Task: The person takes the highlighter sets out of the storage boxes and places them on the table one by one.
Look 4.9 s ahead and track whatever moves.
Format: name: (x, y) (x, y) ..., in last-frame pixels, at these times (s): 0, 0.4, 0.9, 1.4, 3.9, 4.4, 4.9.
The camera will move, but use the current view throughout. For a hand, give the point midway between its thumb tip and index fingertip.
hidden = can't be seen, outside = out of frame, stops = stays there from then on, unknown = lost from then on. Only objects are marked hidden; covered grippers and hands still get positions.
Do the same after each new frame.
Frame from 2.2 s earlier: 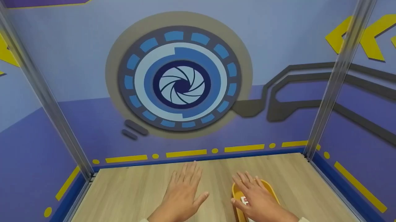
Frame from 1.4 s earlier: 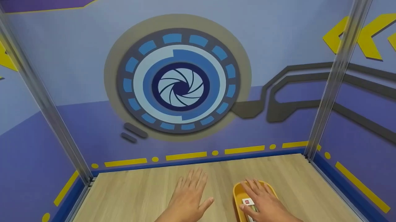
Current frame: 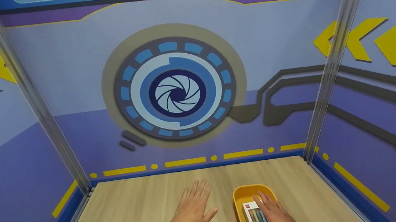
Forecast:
right hand: (253, 216) (257, 220) outside unknown

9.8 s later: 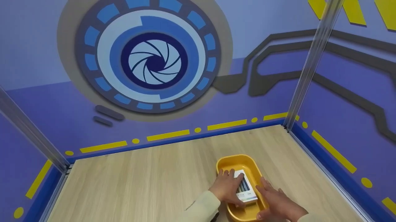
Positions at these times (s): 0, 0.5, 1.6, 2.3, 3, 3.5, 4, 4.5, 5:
white highlighter set box: (242, 186) (242, 185) (241, 183) (234, 180) (227, 179) (223, 181) (222, 182) (219, 182) (215, 183)
left hand: (248, 191) (248, 190) (247, 189) (242, 187) (234, 185) (230, 186) (228, 186) (225, 187) (222, 187)
right hand: (257, 200) (257, 200) (260, 193) (259, 200) (257, 202) (257, 204) stops

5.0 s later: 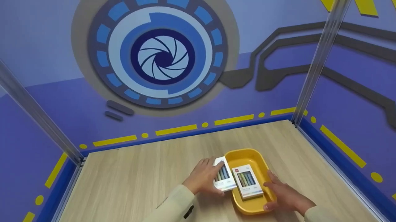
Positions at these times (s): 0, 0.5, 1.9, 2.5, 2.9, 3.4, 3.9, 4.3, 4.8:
white highlighter set box: (222, 175) (220, 178) (217, 187) (219, 191) stops
left hand: (228, 179) (227, 182) (223, 190) (225, 195) (226, 197) (225, 197) (226, 195) (226, 187) (226, 183)

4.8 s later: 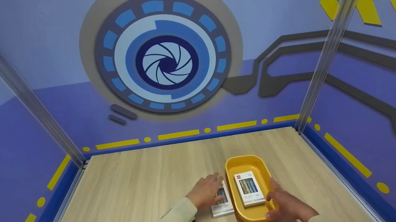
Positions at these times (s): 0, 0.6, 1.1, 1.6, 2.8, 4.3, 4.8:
left hand: (227, 189) (230, 183) (235, 181) (239, 183) (245, 187) (250, 192) (252, 193)

